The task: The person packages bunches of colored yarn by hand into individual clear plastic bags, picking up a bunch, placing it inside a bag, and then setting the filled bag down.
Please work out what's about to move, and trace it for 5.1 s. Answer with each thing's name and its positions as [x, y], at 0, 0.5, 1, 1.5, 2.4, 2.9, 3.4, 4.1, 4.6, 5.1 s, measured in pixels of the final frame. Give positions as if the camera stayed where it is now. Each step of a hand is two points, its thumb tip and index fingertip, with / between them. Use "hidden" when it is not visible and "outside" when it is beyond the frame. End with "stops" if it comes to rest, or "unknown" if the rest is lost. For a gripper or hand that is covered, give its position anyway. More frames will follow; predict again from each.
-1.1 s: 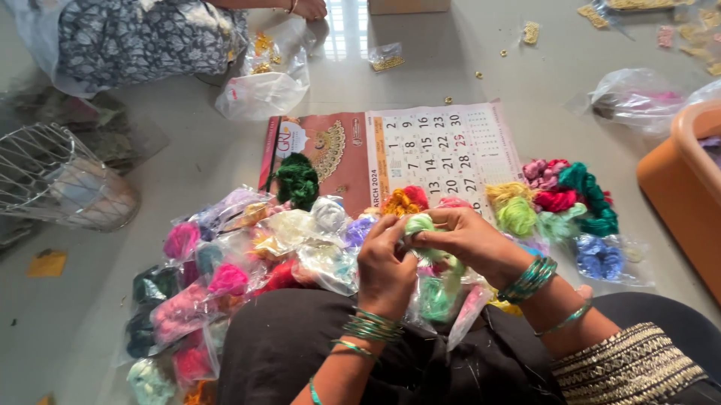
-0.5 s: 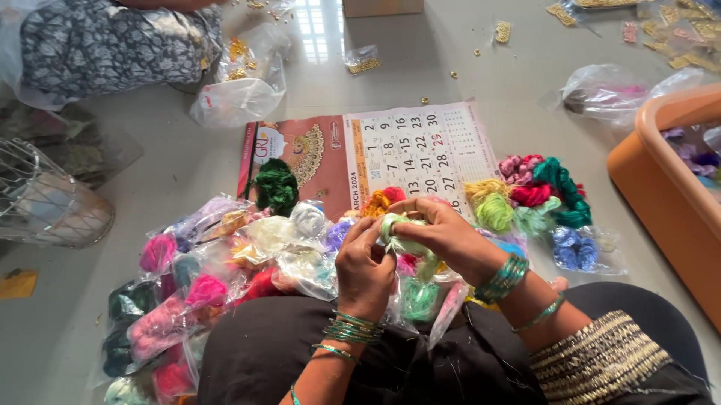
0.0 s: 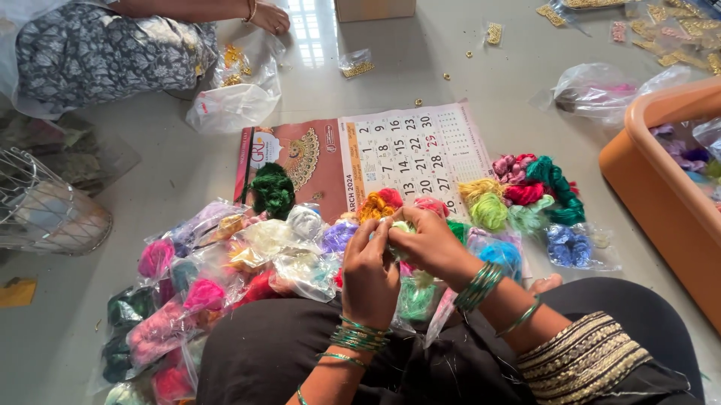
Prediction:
pale green yarn bunch: [398, 233] [387, 235] [396, 231] [393, 233] [376, 244] [379, 238] [365, 243] [377, 248] [376, 248] [392, 207]
left hand: [386, 258]/[382, 220] [377, 250]/[376, 214] [387, 255]/[390, 219] [380, 250]/[379, 218] [371, 255]/[378, 220] [371, 254]/[380, 220] [370, 253]/[374, 218] [371, 258]/[381, 226] [381, 259]/[382, 226] [397, 227]/[386, 193]
right hand: [389, 228]/[383, 229] [390, 237]/[381, 240] [389, 235]/[395, 220] [393, 231]/[395, 221] [384, 244]/[372, 234] [390, 238]/[385, 229] [382, 237]/[373, 228] [397, 252]/[388, 239] [390, 240]/[383, 230] [414, 213]/[395, 221]

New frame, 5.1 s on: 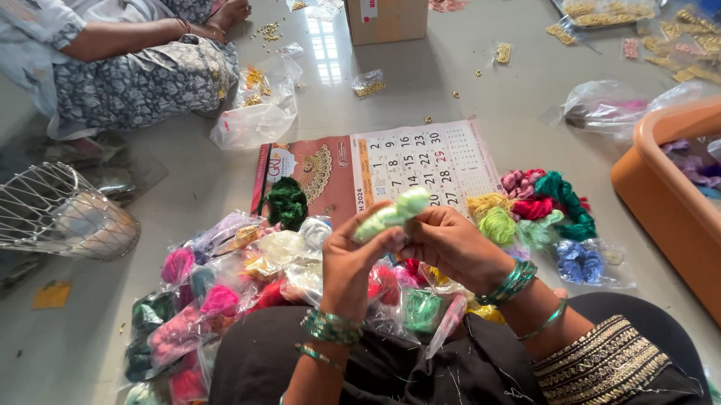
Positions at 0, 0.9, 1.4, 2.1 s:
pale green yarn bunch: [392, 215] [378, 234] [384, 253] [378, 249]
left hand: [396, 234]/[386, 203] [386, 239]/[389, 206] [390, 243]/[394, 204] [372, 229]/[391, 202]
right hand: [412, 221]/[394, 228] [403, 240]/[394, 228] [399, 245]/[396, 246] [382, 271]/[374, 233]

